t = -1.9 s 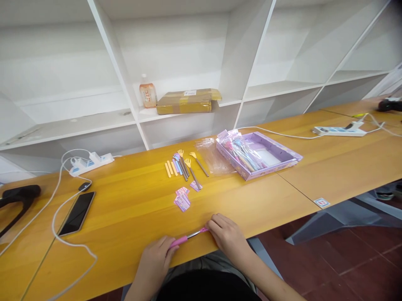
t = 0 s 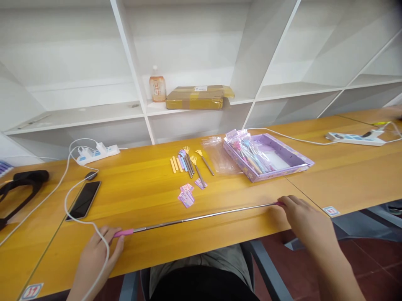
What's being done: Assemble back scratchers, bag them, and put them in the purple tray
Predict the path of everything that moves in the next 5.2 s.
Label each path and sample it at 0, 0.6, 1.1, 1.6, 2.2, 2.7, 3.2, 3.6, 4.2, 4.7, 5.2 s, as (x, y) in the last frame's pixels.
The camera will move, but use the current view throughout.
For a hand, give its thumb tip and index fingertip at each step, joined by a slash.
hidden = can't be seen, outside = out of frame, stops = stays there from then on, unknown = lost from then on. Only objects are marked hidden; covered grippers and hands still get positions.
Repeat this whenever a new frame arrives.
pink telescopic back scratcher: (198, 218) (187, 207) (173, 167) (172, 168) (179, 173) (195, 169) (183, 182) (182, 183) (181, 188) (168, 179) (166, 185)
clear plastic bag: hidden hidden (217, 150) (216, 155) (169, 177) (161, 176) (135, 173) (133, 174) (147, 170) (140, 171) (156, 180)
left hand: (120, 237)/(119, 233) (174, 221)/(176, 220) (173, 182)/(169, 187) (168, 183)/(169, 183) (180, 193)/(182, 194) (178, 193)/(180, 193) (154, 178)/(155, 182) (152, 178)/(154, 181) (161, 181)/(161, 180) (149, 176)/(148, 178) (175, 192)/(176, 190)
right hand: (283, 202)/(281, 205) (207, 199)/(204, 202) (208, 154)/(207, 149) (226, 157)/(225, 153) (183, 182)/(182, 181) (192, 171)/(189, 170) (187, 185)/(180, 185) (187, 186)/(180, 187) (183, 191)/(179, 183) (187, 188)/(180, 182) (186, 205)/(180, 185)

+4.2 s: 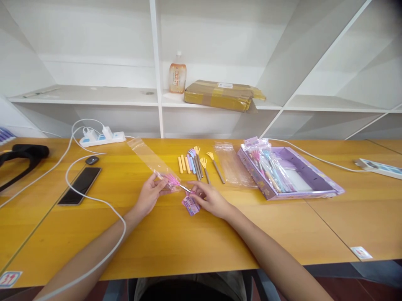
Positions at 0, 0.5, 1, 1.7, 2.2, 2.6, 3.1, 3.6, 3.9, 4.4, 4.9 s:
pink telescopic back scratcher: (188, 191) (175, 179) (172, 185) (161, 178) (169, 185) (171, 186) (174, 185) (177, 214) (176, 223) (181, 253) (180, 260)
clear plastic bag: (154, 164) (146, 164) (161, 177) (160, 180) (164, 180) (167, 179) (170, 180) (178, 208) (178, 221) (183, 247) (182, 252)
small purple label card: hidden hidden hidden hidden hidden hidden hidden hidden hidden (194, 200) (198, 183)
left hand: (168, 179)/(167, 178) (154, 172)/(153, 174) (181, 195)/(182, 192) (175, 188)/(175, 191) (185, 202)/(186, 201) (187, 208)/(187, 203) (188, 207)/(188, 208) (164, 179)/(166, 175) (165, 178)/(162, 183) (177, 187)/(173, 200) (180, 193)/(177, 209)
right hand: (191, 194)/(186, 184) (197, 193)/(189, 184) (192, 212)/(187, 187) (193, 195)/(188, 185) (189, 202)/(188, 201) (187, 205)/(186, 192) (187, 204)/(190, 202) (198, 249)/(197, 239) (190, 209)/(195, 211) (194, 207)/(190, 195) (201, 179)/(201, 183)

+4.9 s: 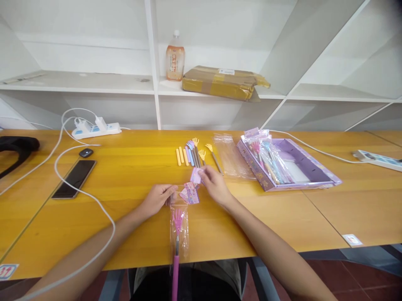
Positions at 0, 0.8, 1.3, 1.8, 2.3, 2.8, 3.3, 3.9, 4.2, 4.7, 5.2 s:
pink telescopic back scratcher: (177, 251) (179, 251) (177, 249) (177, 251) (177, 251) (179, 248) (180, 247) (180, 245) (180, 243) (200, 191) (270, 162)
clear plastic bag: (179, 242) (181, 243) (180, 243) (180, 243) (180, 243) (182, 241) (183, 242) (182, 240) (183, 238) (199, 185) (271, 160)
small purple label card: (196, 176) (188, 187) (186, 188) (183, 193) (184, 194) (185, 193) (184, 193) (183, 191) (181, 188) (185, 148) (265, 136)
left hand: (177, 186)/(174, 201) (183, 193)/(183, 195) (182, 192)/(184, 194) (182, 193)/(185, 192) (181, 192)/(181, 179) (184, 197)/(187, 190) (181, 197)/(178, 175) (180, 191)/(179, 180) (180, 189)/(177, 180) (159, 171)/(161, 168) (168, 176)/(171, 176)
right hand: (199, 171)/(199, 176) (190, 186)/(184, 181) (189, 190)/(186, 183) (189, 193)/(183, 189) (192, 183)/(185, 186) (196, 181)/(185, 183) (188, 188)/(184, 177) (184, 195)/(182, 186) (184, 194)/(181, 182) (199, 187)/(201, 188) (269, 152)/(274, 153)

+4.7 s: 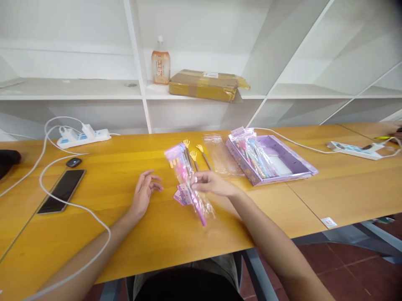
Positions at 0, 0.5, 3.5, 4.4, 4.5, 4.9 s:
pink telescopic back scratcher: (192, 192) (256, 159) stops
clear plastic bag: (190, 186) (257, 157) (257, 154) stops
small purple label card: (174, 152) (250, 135) stops
yellow handle grip: (171, 164) (171, 164) (171, 164) (166, 169) (166, 172) (176, 191)
telescopic metal rod with yellow claw: (196, 164) (196, 164) (196, 164) (204, 163) (205, 162) (210, 167)
left hand: (151, 176)/(153, 173) (160, 180)/(164, 180) unknown
right hand: (190, 188)/(193, 189) (255, 149)/(260, 150) (203, 168)/(203, 174) (201, 168)/(204, 172) (201, 167)/(205, 171) (204, 167)/(205, 174)

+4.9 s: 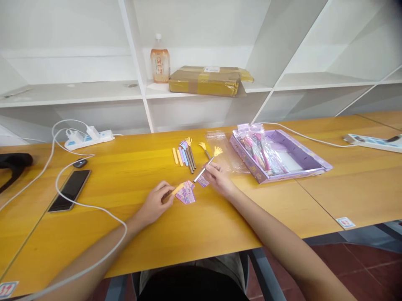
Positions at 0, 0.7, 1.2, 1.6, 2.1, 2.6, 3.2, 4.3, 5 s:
yellow handle grip: (177, 190) (174, 189) (174, 190) (176, 192) (174, 188) (177, 193) (176, 190) (150, 211) (130, 211)
telescopic metal rod with yellow claw: (207, 166) (207, 175) (206, 174) (206, 178) (199, 175) (195, 184) (193, 181) (186, 204) (196, 202)
left hand: (174, 195)/(178, 195) (171, 193)/(177, 191) (171, 194)/(177, 192) (173, 195)/(179, 196) (173, 191)/(177, 191) (175, 193)/(179, 196) (175, 191)/(178, 193) (178, 210)/(179, 203) (126, 214)/(124, 218)
right hand: (206, 165)/(207, 172) (194, 176)/(202, 181) (194, 176)/(202, 182) (189, 186)/(192, 186) (193, 176)/(193, 177) (184, 191)/(184, 189) (188, 182)/(191, 180) (194, 201)/(188, 197) (278, 191)/(262, 185)

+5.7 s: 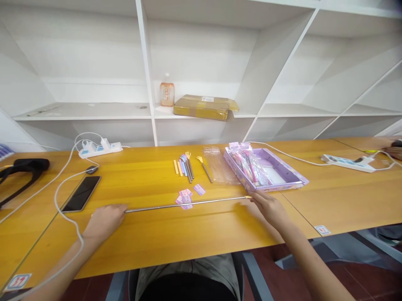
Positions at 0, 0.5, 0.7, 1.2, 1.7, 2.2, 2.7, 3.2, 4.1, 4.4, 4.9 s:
yellow handle grip: (122, 212) (156, 220) (165, 219) (162, 219) (105, 212) (109, 219) (151, 216) (167, 222) (118, 215) (118, 216) (116, 220)
telescopic metal rod with yellow claw: (192, 203) (181, 219) (182, 217) (180, 218) (189, 204) (192, 209) (190, 207) (182, 219) (191, 208) (193, 208) (195, 210)
left hand: (121, 211)/(122, 217) (166, 219)/(169, 223) (169, 220)/(168, 223) (159, 218)/(161, 221) (103, 211)/(100, 219) (109, 216)/(109, 224) (147, 216)/(148, 221) (166, 220)/(166, 224) (126, 214)/(115, 221) (127, 216)/(115, 223) (127, 218)/(115, 226)
right hand: (252, 199)/(245, 197) (191, 220)/(193, 224) (193, 217)/(195, 220) (194, 217)/(193, 216) (268, 200)/(261, 195) (270, 203)/(265, 198) (225, 206)/(218, 202) (194, 219)/(193, 221) (259, 204)/(251, 199) (262, 204)/(254, 200) (267, 205)/(262, 199)

